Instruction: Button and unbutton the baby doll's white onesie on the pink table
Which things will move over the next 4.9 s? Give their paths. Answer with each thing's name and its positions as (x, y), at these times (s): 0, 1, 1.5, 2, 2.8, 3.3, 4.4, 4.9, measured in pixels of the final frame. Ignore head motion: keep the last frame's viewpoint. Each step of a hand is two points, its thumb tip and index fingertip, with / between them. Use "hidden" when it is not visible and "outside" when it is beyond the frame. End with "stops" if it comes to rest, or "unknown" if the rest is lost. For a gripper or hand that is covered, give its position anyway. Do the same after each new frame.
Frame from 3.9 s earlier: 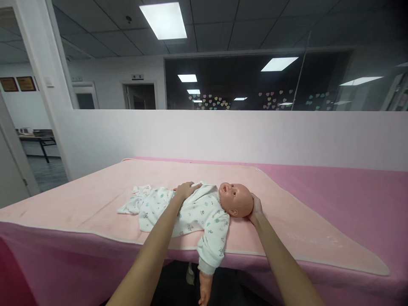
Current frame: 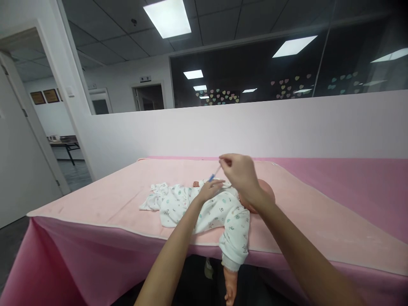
clear thermometer case with blue cap: (216, 173) (268, 224) stops
left hand: (220, 182)/(223, 181) (223, 188)/(227, 187) (220, 187)/(227, 186) (220, 189)/(224, 186) (224, 189)/(225, 187) (223, 188)/(225, 187) (223, 194)/(225, 188) (223, 194)/(223, 188)
right hand: (221, 163)/(219, 165) (282, 218)/(282, 218) (263, 208)/(259, 204) (223, 194)/(219, 194) (228, 194)/(218, 189) (225, 193)/(218, 187) (226, 194)/(223, 183) (227, 193)/(223, 183)

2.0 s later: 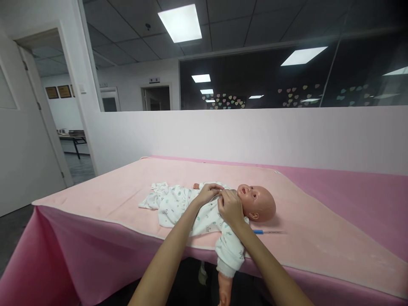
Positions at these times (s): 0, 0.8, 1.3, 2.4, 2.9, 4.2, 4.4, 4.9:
left hand: (221, 193)/(225, 190) (224, 194)/(226, 192) (224, 193)/(226, 192) (224, 199)/(225, 193) stops
right hand: (223, 199)/(219, 198) (228, 199)/(219, 193) (226, 198)/(219, 191) (227, 199)/(224, 187) (228, 198)/(225, 188) (231, 199)/(224, 191) stops

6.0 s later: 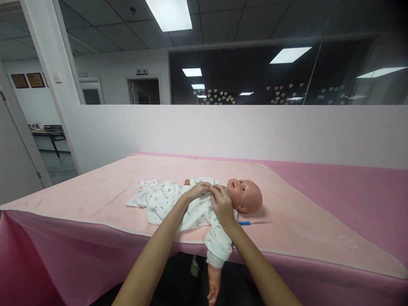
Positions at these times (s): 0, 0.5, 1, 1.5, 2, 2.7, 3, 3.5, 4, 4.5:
left hand: (213, 190)/(213, 192) (214, 191)/(214, 193) (213, 191)/(215, 193) (213, 189)/(214, 191) (202, 187)/(202, 193) (199, 194)/(203, 194) (200, 194)/(202, 194) stops
right hand: (215, 194)/(208, 189) (219, 193)/(211, 187) (217, 195)/(210, 189) (216, 195)/(209, 191) (202, 197)/(199, 196) (206, 202)/(203, 200) (207, 201)/(205, 201) (208, 200)/(205, 201) (207, 194)/(203, 194) (207, 195)/(203, 195)

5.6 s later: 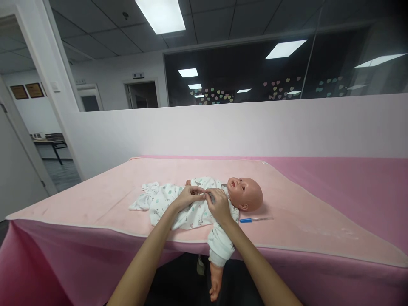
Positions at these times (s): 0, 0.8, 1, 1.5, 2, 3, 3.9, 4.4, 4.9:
left hand: (206, 197)/(207, 194) (204, 197)/(205, 196) (205, 197)/(205, 197) (204, 197)/(203, 193) (203, 201)/(205, 194) (191, 202)/(191, 197) (193, 206)/(195, 205) stops
right hand: (208, 195)/(204, 194) (209, 196)/(204, 195) (210, 195)/(205, 195) (206, 195)/(205, 196) (206, 194)/(204, 195) (191, 201)/(191, 202) stops

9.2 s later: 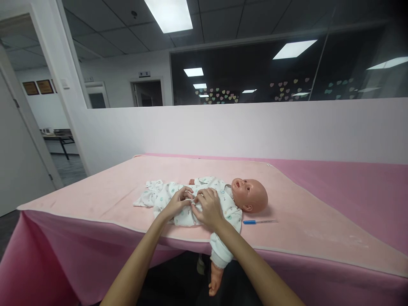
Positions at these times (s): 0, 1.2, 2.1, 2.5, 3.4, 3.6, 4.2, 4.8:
clear thermometer case with blue cap: (260, 222) (260, 222) (260, 222) (260, 222) (262, 223) (264, 219) (261, 221) (277, 167)
left hand: (192, 203)/(193, 193) (196, 201)/(197, 200) (192, 197)/(196, 199) (209, 173)/(212, 174) (209, 179)/(212, 180) stops
right hand: (194, 204)/(195, 203) (199, 198)/(198, 200) (267, 185)/(261, 186) (267, 195)/(260, 195) (282, 220)/(278, 219) (283, 212)/(280, 211) (250, 209)/(259, 224) (237, 178)/(229, 198)

